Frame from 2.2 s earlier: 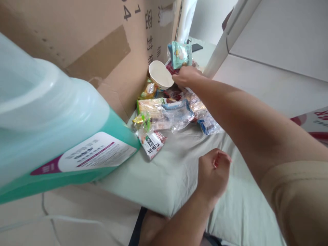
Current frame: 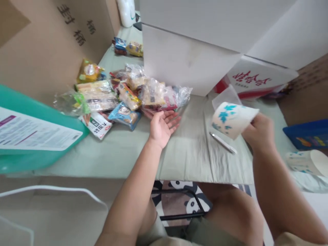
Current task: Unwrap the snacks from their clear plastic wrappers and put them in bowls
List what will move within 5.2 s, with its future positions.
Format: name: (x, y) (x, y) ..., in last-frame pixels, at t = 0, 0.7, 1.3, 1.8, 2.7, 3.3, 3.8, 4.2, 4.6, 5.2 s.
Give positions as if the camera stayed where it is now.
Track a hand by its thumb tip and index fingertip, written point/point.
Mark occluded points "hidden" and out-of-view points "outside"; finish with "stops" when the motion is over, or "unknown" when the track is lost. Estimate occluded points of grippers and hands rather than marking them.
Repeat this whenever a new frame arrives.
white paper bowl with teal print: (233, 121) (202, 129) (207, 115) stops
clear plastic bowl: (227, 99) (238, 118) stops
white utility knife: (223, 143) (223, 143) (223, 143) (217, 138) (207, 143) (217, 153) (224, 150) (227, 149) (228, 154) (220, 148)
small pink-red snack packs: (156, 109) (156, 109) (156, 109) (157, 115) (152, 115) (179, 138) (213, 154) (215, 157) (209, 155) (203, 149)
clear plastic wrapper: hidden (163, 116) (163, 116) (162, 115) (154, 116) (170, 146) (213, 161) (217, 153) (210, 156) (205, 147)
left hand: (165, 111)/(173, 113) (200, 125)/(194, 116) (187, 126)/(185, 130) (157, 121)/(160, 111) (147, 117)/(149, 112) (164, 139)/(164, 141) (208, 174)/(205, 153) (213, 160)/(201, 153) (208, 158)/(196, 131) (210, 163)/(205, 148)
right hand: (239, 117)/(232, 115) (229, 129)/(223, 123) (229, 141)/(225, 137) (219, 141)/(216, 137) (206, 144)/(201, 140) (209, 144)/(205, 141) (213, 147)/(209, 141) (213, 148)/(209, 141) (214, 153)/(212, 150) (208, 147)/(207, 146)

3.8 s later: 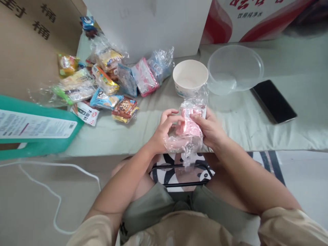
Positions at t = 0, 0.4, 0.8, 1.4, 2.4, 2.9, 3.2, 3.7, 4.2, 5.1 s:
white utility knife: (204, 115) (209, 113) (209, 119) (202, 115) (193, 121) (192, 113) (186, 121) (212, 110) (232, 112) (232, 112)
small pink-red snack packs: (191, 122) (195, 125) (188, 124) (184, 119) (177, 106) (176, 110) (167, 105) (179, 118) (184, 122) (186, 122)
clear plastic wrapper: (190, 130) (196, 120) (188, 125) (184, 116) (178, 105) (176, 107) (168, 102) (179, 116) (175, 121) (184, 115)
left hand: (188, 144)/(185, 122) (192, 129)/(183, 124) (190, 128)/(177, 101) (192, 133)/(188, 118) (181, 117)/(179, 115) (175, 113)/(175, 108) (165, 106)/(162, 101) (177, 114)/(166, 105) (164, 115)/(163, 113) (166, 123)/(160, 125)
right hand: (189, 114)/(192, 109) (193, 115)/(194, 109) (196, 122)/(192, 118) (192, 116)/(191, 116) (186, 111)/(183, 114) (185, 114)/(191, 113) (182, 125)/(187, 123) (213, 111)/(212, 109) (194, 123)/(184, 117) (197, 135)/(203, 138)

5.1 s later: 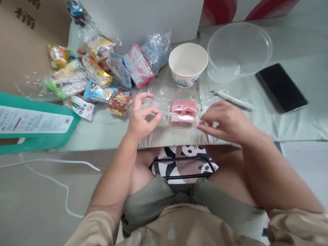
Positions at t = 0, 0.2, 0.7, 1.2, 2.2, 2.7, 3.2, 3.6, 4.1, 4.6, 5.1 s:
small pink-red snack packs: (183, 113) (183, 113) (179, 112) (188, 104) (228, 62) stops
clear plastic wrapper: (179, 106) (171, 110) (169, 108) (184, 119) (174, 118) (190, 119) (189, 116) (187, 117) (186, 121) (183, 126) (180, 111)
left hand: (162, 115)/(156, 117) (147, 106)/(145, 119) (166, 114)/(162, 118) (155, 110)/(149, 113) (156, 107)/(155, 112) (158, 148)/(166, 128) (160, 137)/(164, 123) (147, 111)/(150, 114) (152, 108)/(148, 105) (161, 115)/(157, 92) (163, 119)/(183, 119)
right hand: (194, 127)/(201, 130) (191, 123)/(194, 131) (179, 120)/(172, 104) (193, 101)/(187, 102) (202, 149)/(198, 136) (223, 136)/(222, 137) unknown

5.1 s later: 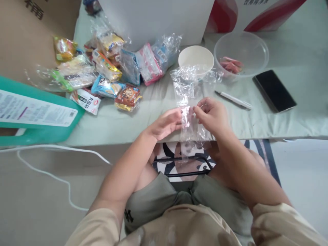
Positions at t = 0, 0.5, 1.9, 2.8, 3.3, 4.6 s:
clear plastic wrapper: (189, 106) (187, 97) (185, 117) (187, 106) (193, 102) (196, 105)
left hand: (179, 109)/(191, 113) (180, 105)/(179, 102) (177, 108)/(173, 87) (178, 109)/(173, 96) (194, 111)/(191, 100) (198, 109)/(191, 101)
right hand: (192, 109)/(196, 111) (191, 109)/(190, 105) (190, 115)/(194, 108) (198, 109)/(201, 101) (191, 115)/(192, 118) (198, 105)/(202, 99)

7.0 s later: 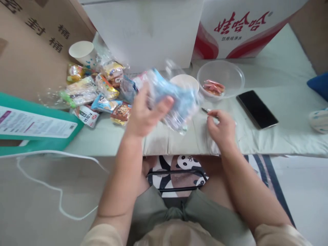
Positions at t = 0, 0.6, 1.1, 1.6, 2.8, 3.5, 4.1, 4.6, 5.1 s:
white utility knife: (213, 115) (213, 113) (181, 117) (192, 125) (224, 115) (229, 117) stops
blue and green snack packets: (173, 100) (174, 120) (171, 115) (164, 108) (173, 117) (170, 122) stops
clear plastic wrapper: (175, 101) (176, 119) (171, 114) (165, 109) (187, 113) (177, 122) (177, 118) (176, 117) (174, 120)
left hand: (172, 96)/(164, 84) (168, 120)/(165, 111) (168, 116)/(165, 110) (155, 105)/(151, 106) (150, 110)/(149, 110) (142, 113)/(138, 110) (153, 124)/(156, 120) (148, 125)/(155, 119) (147, 120)/(144, 115)
right hand: (210, 119)/(208, 117) (210, 122)/(210, 124) (185, 126)/(183, 131) (195, 132)/(194, 133) (231, 122)/(224, 119) (209, 118)/(205, 117) (184, 129)/(184, 129) (188, 131)/(186, 128) (187, 135)/(185, 133)

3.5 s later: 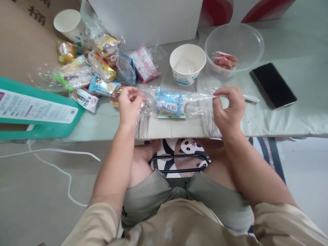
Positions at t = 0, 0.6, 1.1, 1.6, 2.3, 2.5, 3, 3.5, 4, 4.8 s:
blue and green snack packets: (171, 104) (172, 103) (172, 103) (172, 105) (176, 102) (179, 100) (222, 87) (231, 44) (232, 49) (232, 49)
clear plastic wrapper: (179, 103) (179, 98) (178, 98) (176, 100) (163, 102) (166, 107) (167, 106) (172, 106) (171, 110) (192, 104)
left hand: (141, 95)/(136, 91) (153, 107)/(156, 102) (148, 108)/(155, 101) (146, 101)/(143, 97) (148, 107)/(145, 110) (144, 105)/(140, 109) (135, 101)/(133, 104) (140, 98)/(139, 102) (143, 102)/(141, 102) (162, 109)/(166, 112)
right hand: (215, 96)/(211, 96) (187, 111)/(187, 110) (191, 113)/(189, 110) (190, 117)/(188, 115) (177, 119)/(173, 94) (174, 116)/(175, 92) (222, 87)/(220, 85) (221, 50)/(235, 27) (184, 136)/(178, 133) (232, 97)/(227, 103)

